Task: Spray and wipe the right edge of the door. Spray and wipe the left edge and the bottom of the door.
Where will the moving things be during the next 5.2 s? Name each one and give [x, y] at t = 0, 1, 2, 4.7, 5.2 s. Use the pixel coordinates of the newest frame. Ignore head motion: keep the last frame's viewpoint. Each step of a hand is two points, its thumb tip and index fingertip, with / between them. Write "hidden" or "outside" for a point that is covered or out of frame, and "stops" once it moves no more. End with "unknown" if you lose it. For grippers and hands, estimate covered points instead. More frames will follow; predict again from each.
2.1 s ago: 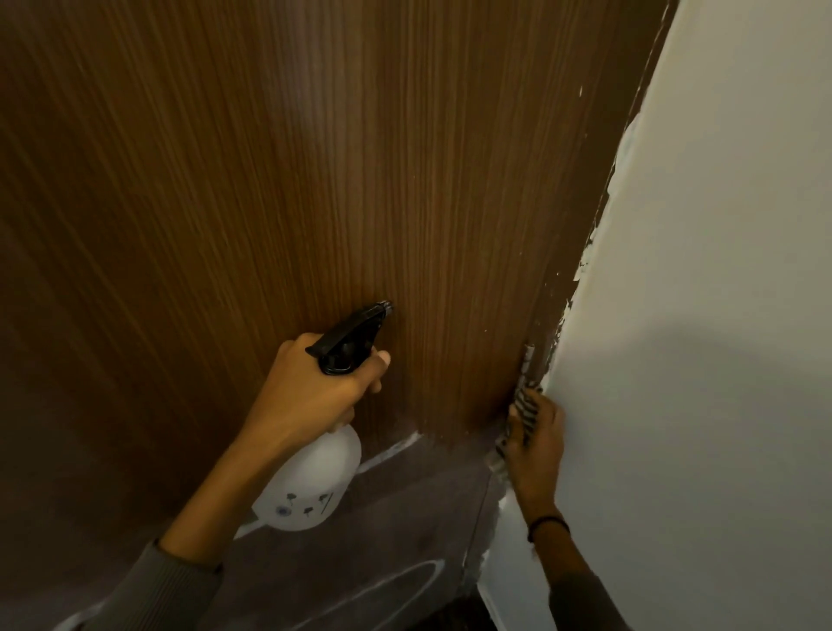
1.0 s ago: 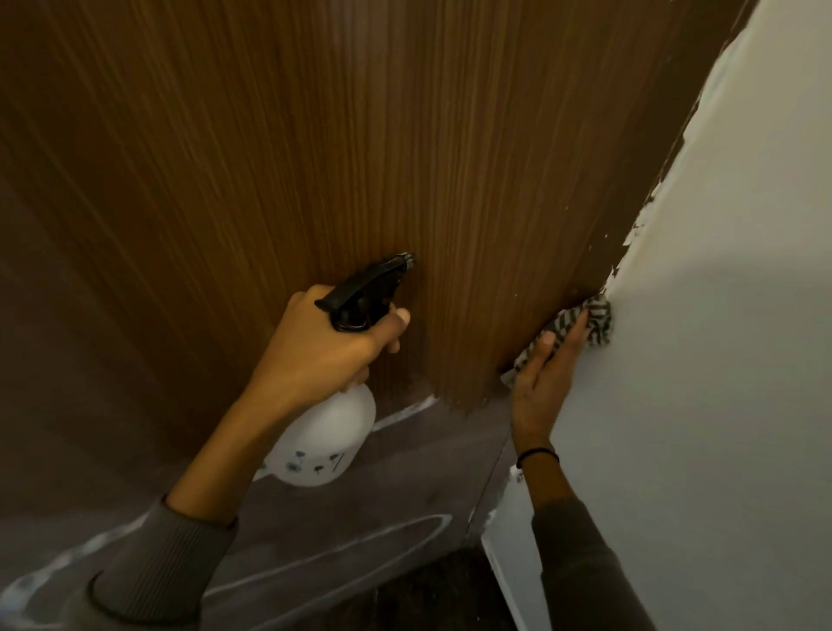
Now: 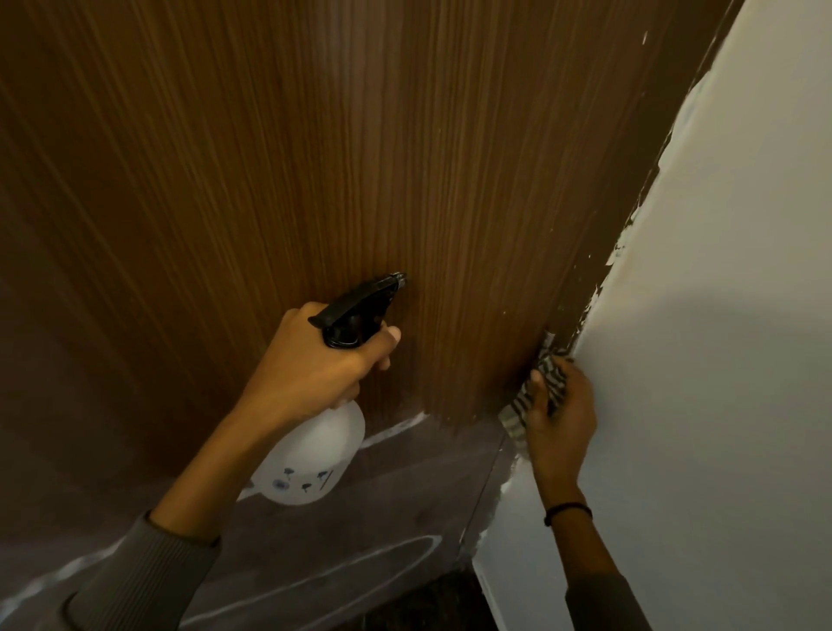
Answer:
white spray bottle with black trigger: [320, 437] [189, 555] outside outside outside
black and white striped cloth: [541, 394] [474, 406] outside hidden outside
left hand: [393, 328]/[387, 346] [267, 412]/[259, 435] outside outside outside
right hand: [538, 375]/[555, 358] [495, 378]/[492, 369] outside unknown

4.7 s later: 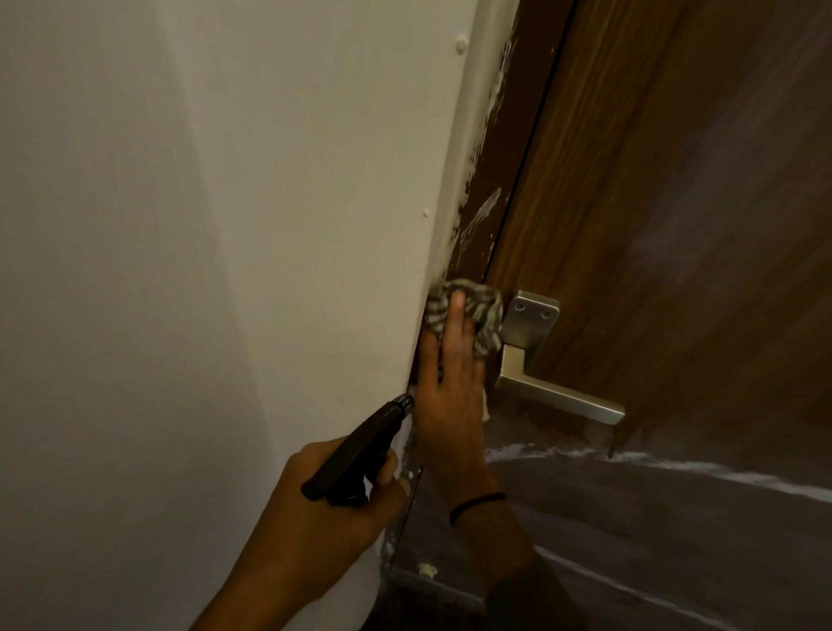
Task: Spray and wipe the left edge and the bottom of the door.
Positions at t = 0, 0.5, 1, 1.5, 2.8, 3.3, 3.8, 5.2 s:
white spray bottle with black trigger: [351, 585] outside [379, 623] outside [519, 544] [570, 566] [659, 625] [689, 558]
black and white striped cloth: hidden [469, 297] [549, 411] [595, 422] hidden outside [789, 490] outside
left hand: [412, 482]/[404, 460] [418, 527]/[411, 543] [408, 523]/[410, 535] [536, 521]/[525, 526] [602, 513]/[572, 498] [668, 534]/[637, 534] [764, 595]/[738, 618] [805, 573]/[790, 567]

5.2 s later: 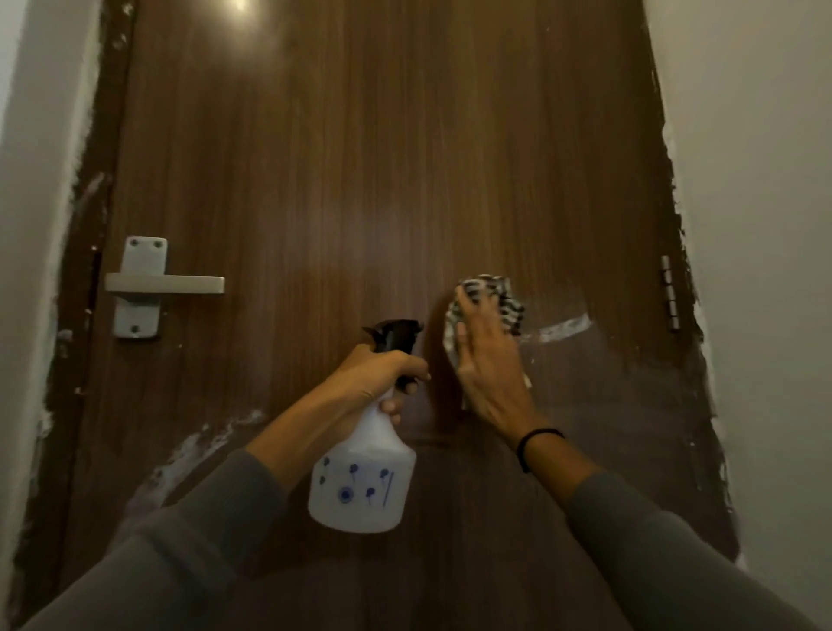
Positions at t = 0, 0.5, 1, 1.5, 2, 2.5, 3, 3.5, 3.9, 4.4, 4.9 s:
white spray bottle with black trigger: [372, 435] [421, 429] [424, 417] [412, 430] [414, 392] [410, 382] [409, 385] [409, 385] [408, 383] [550, 452] [552, 385]
black and white striped cloth: [486, 323] [548, 305] [540, 348] [548, 351] [499, 314] [505, 299] [542, 263] [589, 328] [563, 404] [714, 397] [620, 334]
left hand: [426, 373]/[422, 380] [470, 374]/[458, 382] [481, 363]/[467, 374] [466, 364]/[452, 378] [460, 333]/[448, 348] [446, 323]/[443, 332] [444, 325]/[440, 334] [444, 326]/[441, 335] [450, 329]/[443, 340] [601, 397]/[591, 401] [596, 333]/[590, 344]
right hand: [457, 324]/[459, 287] [515, 310]/[513, 277] [501, 352]/[504, 313] [515, 353]/[514, 318] [467, 329]/[460, 295] [469, 305]/[463, 273] [507, 255]/[510, 229] [556, 322]/[558, 291] [532, 428]/[518, 396] [700, 390]/[705, 360] [586, 341]/[583, 306]

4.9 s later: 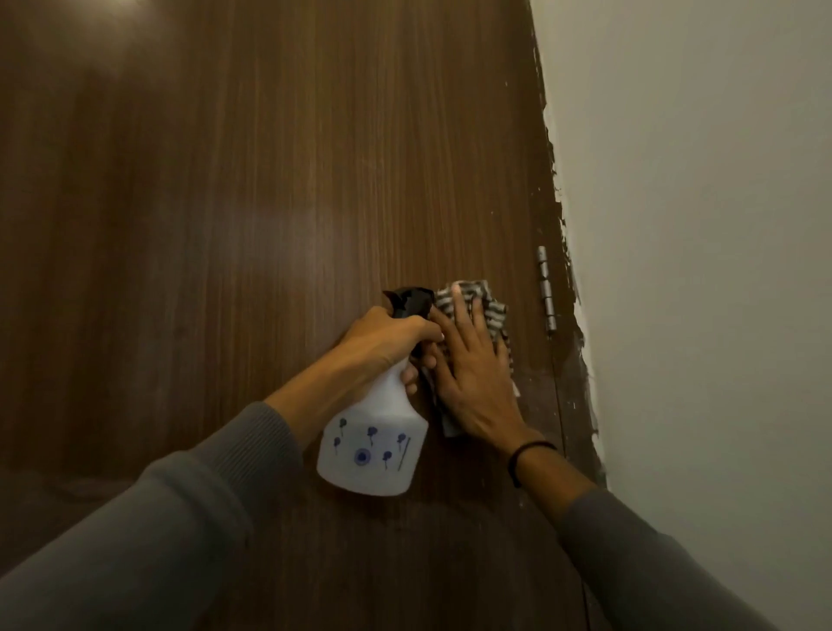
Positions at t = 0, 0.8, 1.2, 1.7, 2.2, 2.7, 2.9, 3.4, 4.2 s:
white spray bottle with black trigger: [385, 401] [394, 385] [395, 385] [397, 388] [396, 388] [397, 387] [396, 387] [396, 387] [399, 397]
black and white striped cloth: [476, 333] [576, 411] [541, 280] [554, 317] [560, 320] [566, 359] [574, 397] [533, 389] [539, 433]
right hand: [433, 342]/[435, 298] [545, 407]/[562, 376] [527, 261]/[539, 234] [545, 295]/[551, 276] [544, 303]/[557, 279] [550, 340]/[561, 320] [555, 392]/[568, 364] [503, 378]/[519, 339] [510, 423]/[528, 380]

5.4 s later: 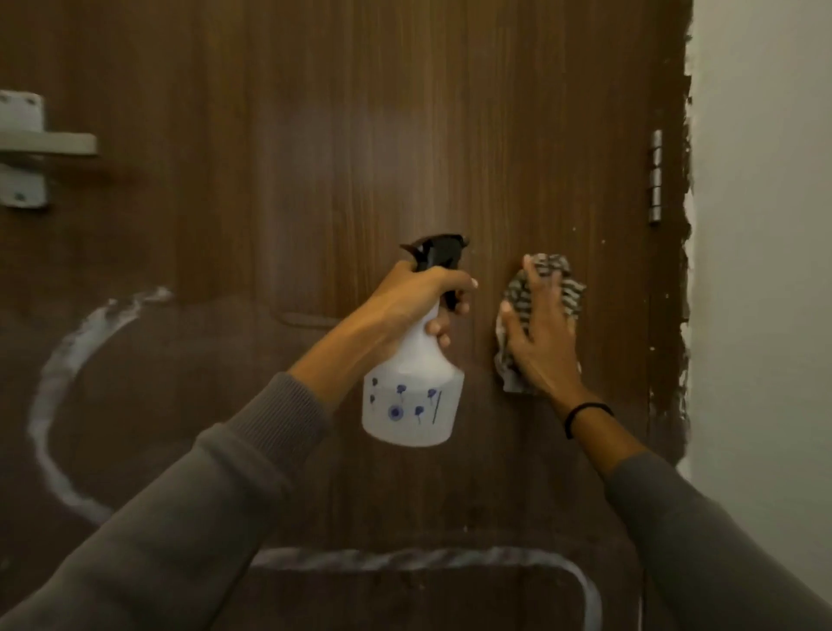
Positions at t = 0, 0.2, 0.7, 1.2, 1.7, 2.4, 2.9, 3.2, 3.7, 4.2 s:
white spray bottle with black trigger: [419, 354] [344, 443] [257, 483] [139, 496] [78, 498] [40, 512] outside outside outside outside
black and white striped cloth: [541, 310] [482, 323] [449, 326] [304, 316] [271, 300] [249, 324] [219, 312] [101, 348] [44, 254] [40, 346]
left hand: [475, 285]/[468, 296] [402, 351]/[397, 361] [297, 393]/[280, 393] [196, 397]/[182, 407] [147, 390]/[141, 404] [116, 394]/[113, 407] [61, 385]/[50, 400] outside outside outside
right hand: [505, 304]/[526, 258] [451, 331]/[443, 279] [414, 309]/[432, 264] [251, 342]/[231, 293] [206, 312]/[208, 261] [195, 356]/[166, 305] [172, 301]/[165, 254] [2, 395]/outside outside outside

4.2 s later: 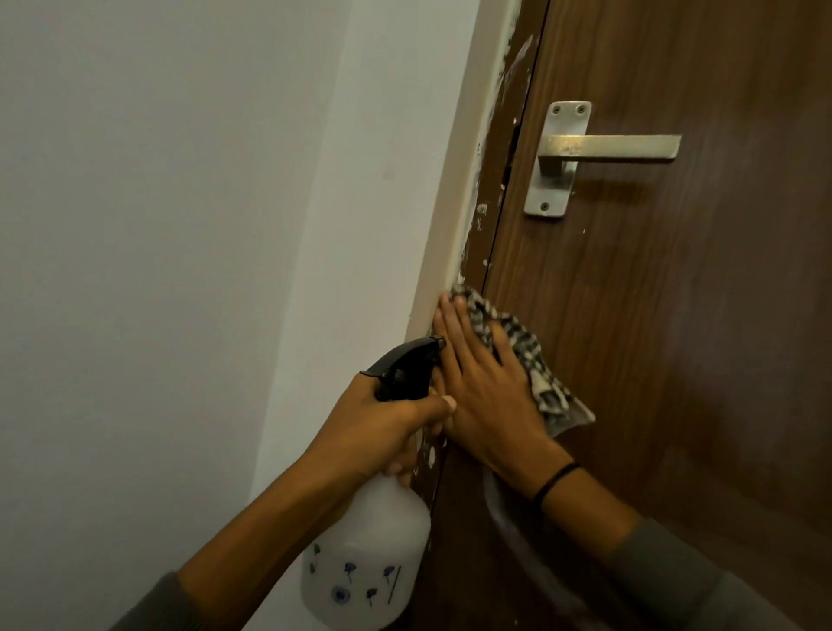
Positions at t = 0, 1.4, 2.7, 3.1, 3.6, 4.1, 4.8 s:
white spray bottle with black trigger: [380, 502] [391, 550] outside outside outside outside outside
black and white striped cloth: [512, 354] [522, 387] outside outside outside outside outside
left hand: [445, 397]/[433, 414] [454, 433]/[442, 439] [586, 511]/[557, 511] outside/[807, 602] outside outside outside
right hand: [436, 372]/[445, 311] [451, 405]/[444, 352] outside [806, 540]/[822, 458] outside outside outside

